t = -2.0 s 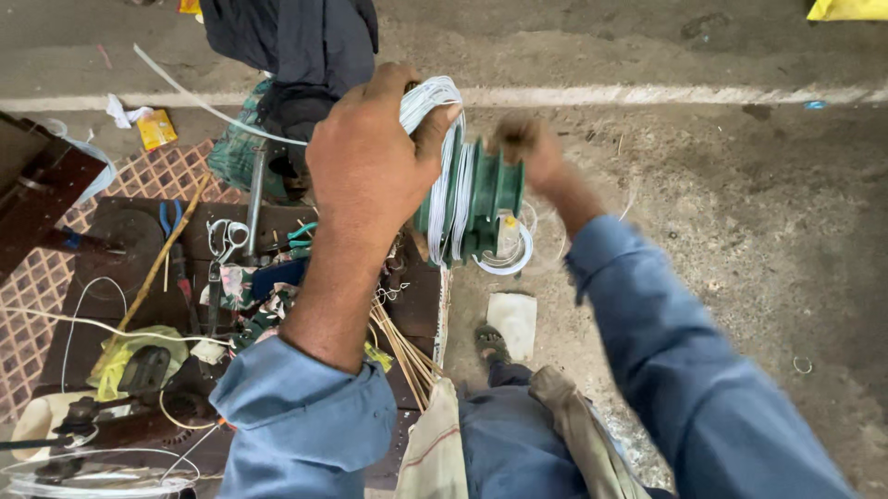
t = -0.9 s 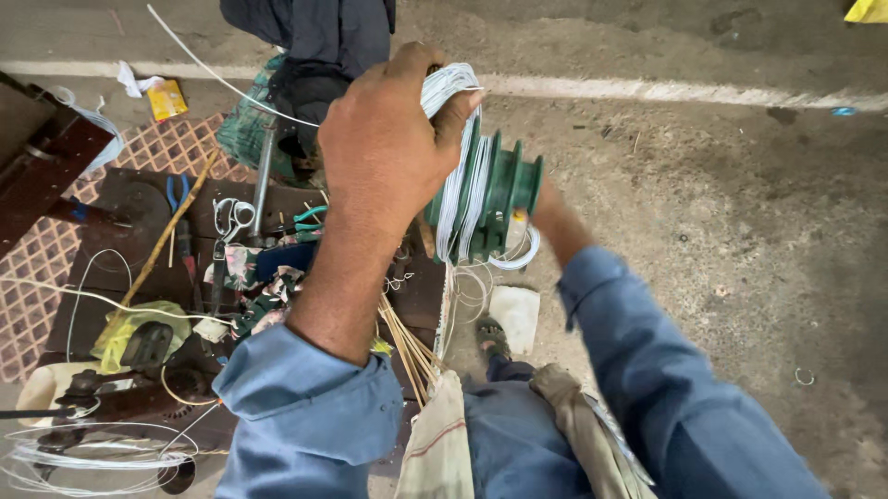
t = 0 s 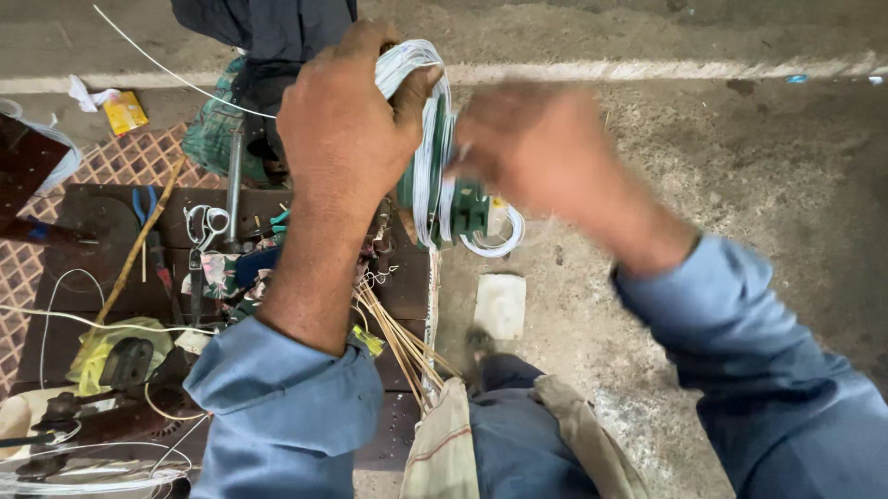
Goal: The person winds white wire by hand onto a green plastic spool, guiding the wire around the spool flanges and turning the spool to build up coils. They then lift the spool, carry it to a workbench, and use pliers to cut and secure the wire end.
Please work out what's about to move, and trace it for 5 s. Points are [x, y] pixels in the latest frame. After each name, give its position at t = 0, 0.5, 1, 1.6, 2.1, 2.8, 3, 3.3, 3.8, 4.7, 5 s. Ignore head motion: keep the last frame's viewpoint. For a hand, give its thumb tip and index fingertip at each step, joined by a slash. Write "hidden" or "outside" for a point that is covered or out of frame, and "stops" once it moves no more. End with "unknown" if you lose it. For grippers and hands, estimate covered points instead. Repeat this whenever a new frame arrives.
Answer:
green plastic stepped spool: [455, 197] [459, 172] [441, 180] [461, 177] [464, 172] [463, 175] [444, 149] [464, 168] [461, 171] [447, 176] [464, 165]
right hand: [467, 171]/[486, 152] [453, 239]/[456, 218] [461, 185]/[478, 168] [445, 266]/[448, 271] [461, 117]/[490, 96] [445, 297]/[448, 294] [465, 201]/[464, 188] [471, 104]/[472, 103] [464, 181]/[456, 167] [465, 187]/[473, 175] [464, 95]/[483, 101]

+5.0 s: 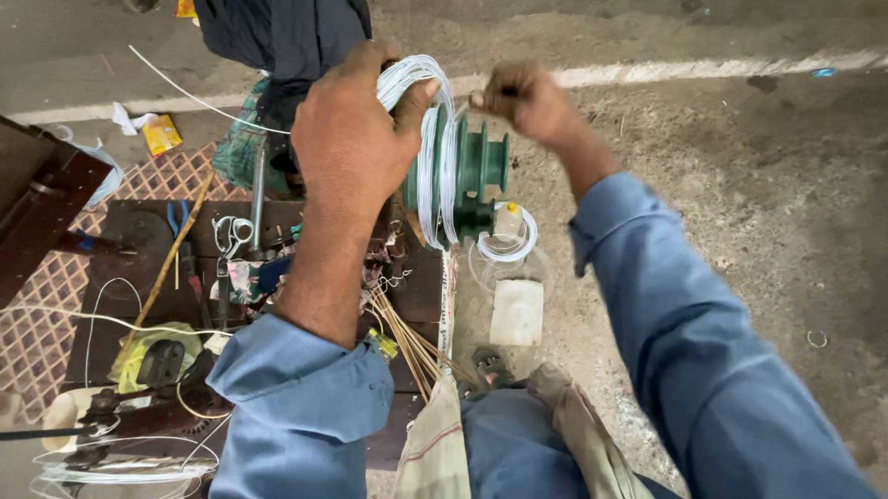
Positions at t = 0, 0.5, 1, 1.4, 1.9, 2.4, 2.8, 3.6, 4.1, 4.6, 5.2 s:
right hand: [466, 107]/[485, 111] [449, 285]/[455, 287] [476, 86]/[492, 86] [458, 270]/[458, 267] [456, 142]/[479, 124] [480, 191]/[484, 182] [473, 178]/[471, 186] [447, 278]/[458, 286] [475, 87]/[505, 79] [476, 180]/[474, 182] [460, 262]/[458, 245]

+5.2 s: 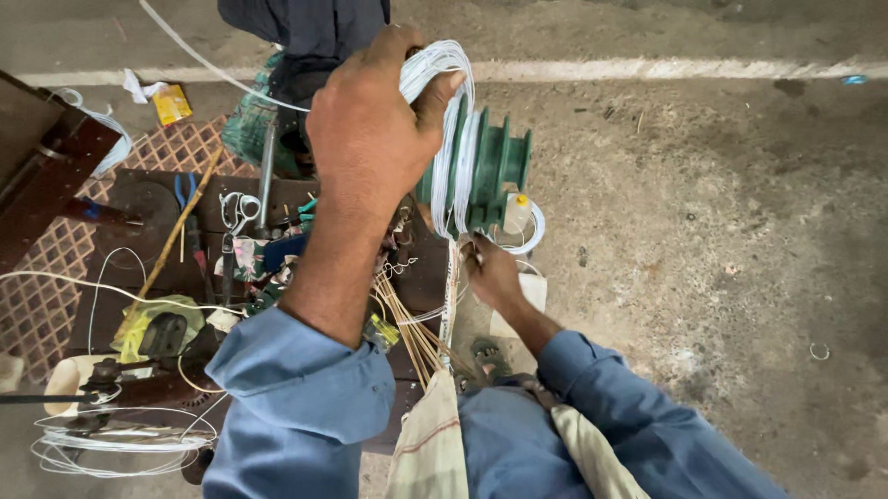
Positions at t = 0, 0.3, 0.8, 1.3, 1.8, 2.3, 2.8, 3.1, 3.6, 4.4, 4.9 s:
left hand: [457, 73]/[418, 46] [455, 70]/[417, 44] [458, 68]/[416, 42] [460, 93]/[421, 40] [472, 154]/[413, 51] [472, 147]/[407, 45] [473, 145]/[406, 39] [478, 139]/[413, 47] [474, 141]/[413, 51] [468, 138]/[406, 66] [454, 124]/[409, 73]
right hand: [467, 253]/[466, 235] [458, 297]/[459, 262] [454, 294]/[460, 277] [476, 53]/[477, 84] [480, 90]/[475, 98] [529, 80]/[518, 77] [553, 89]/[515, 59] [521, 78]/outside [613, 88]/[567, 31] [484, 120]/[496, 126] [498, 137]/[530, 131]

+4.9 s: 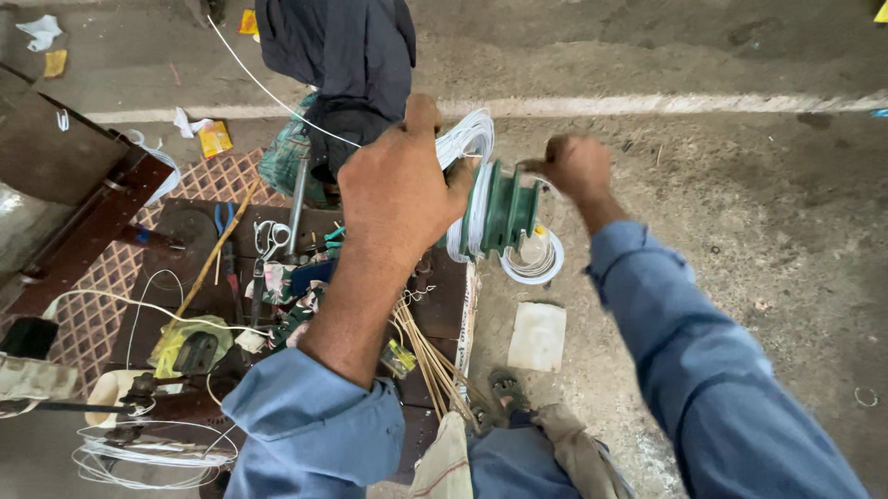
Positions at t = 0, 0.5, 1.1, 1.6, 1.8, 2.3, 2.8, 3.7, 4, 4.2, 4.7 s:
left hand: [469, 161]/[429, 116] [474, 154]/[431, 119] [483, 126]/[431, 104] [482, 127]/[429, 105] [480, 130]/[431, 109] [476, 121]/[430, 98] [479, 121]/[433, 100] [480, 122]/[434, 108] [474, 120]/[426, 96] stops
right hand: [516, 170]/[547, 164] [500, 238]/[504, 231] [492, 282]/[493, 276] [510, 178]/[516, 182] [503, 233]/[502, 234] [497, 264]/[499, 259] [510, 229]/[500, 218] [514, 195]/[516, 185] [511, 198]/[517, 194] [519, 190]/[527, 181] [474, 288]/[473, 295]

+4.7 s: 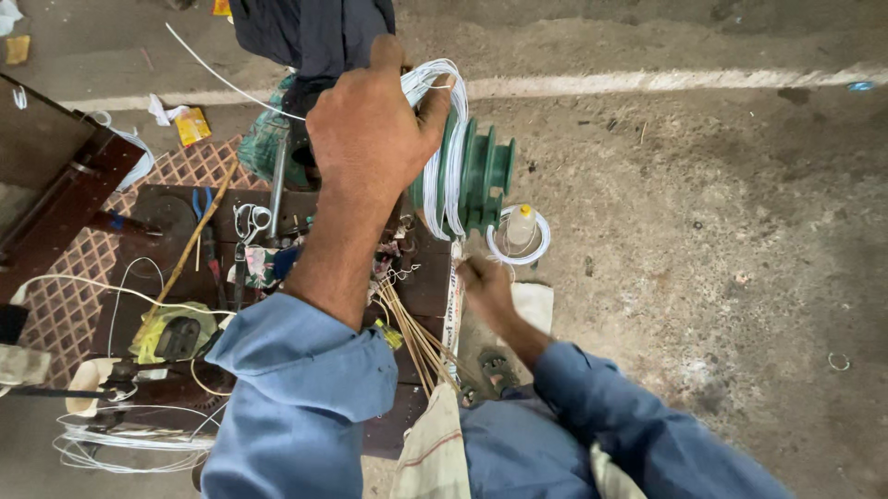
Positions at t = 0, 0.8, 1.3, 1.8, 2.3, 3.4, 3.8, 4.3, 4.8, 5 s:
right hand: [457, 265]/[456, 272] [486, 162]/[488, 144] [446, 315]/[453, 308] [499, 127]/[507, 132] [449, 292]/[454, 296] [483, 151]/[478, 146] [462, 248]/[463, 256] [473, 155]/[510, 144] [474, 235]/[481, 241] [431, 308]/[439, 306]

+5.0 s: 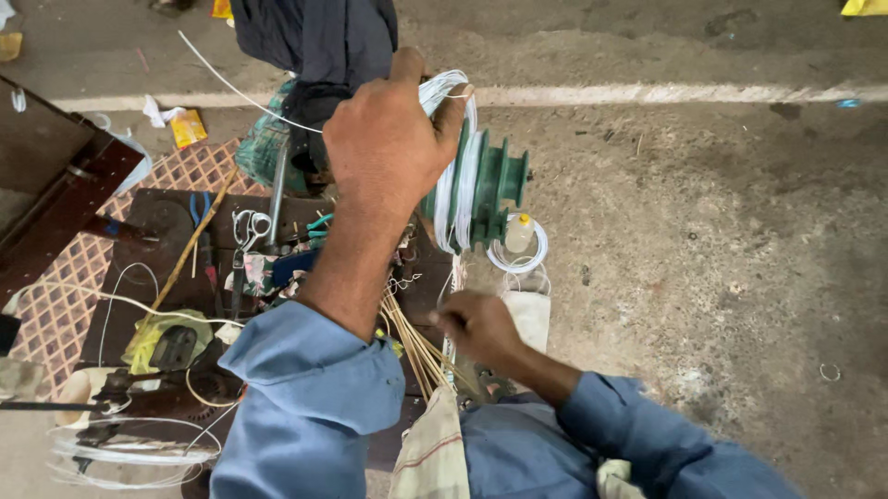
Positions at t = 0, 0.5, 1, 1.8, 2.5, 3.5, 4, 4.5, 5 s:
green plastic stepped spool: [481, 189] [482, 186] [483, 187] [481, 184] [486, 191] [441, 197] [457, 187] [446, 190] [428, 228]
white wire wound into coils: [458, 150] [460, 149] [458, 149] [460, 147] [461, 149] [372, 183] [420, 156] [402, 167] [359, 208]
left hand: [460, 94]/[417, 75] [462, 97]/[418, 77] [462, 97]/[419, 77] [463, 94]/[420, 76] [460, 100]/[417, 82] [418, 212]/[347, 164] [443, 211]/[364, 134] [453, 194]/[359, 104] [466, 297]/[463, 304]
right hand: [434, 318]/[442, 316] [496, 109]/[524, 112] [464, 284]/[458, 288] [505, 186]/[497, 183] [489, 160]/[514, 132] [510, 221]/[507, 218] [485, 180]/[475, 149] [440, 166]/[400, 144] [391, 177]/[366, 163]

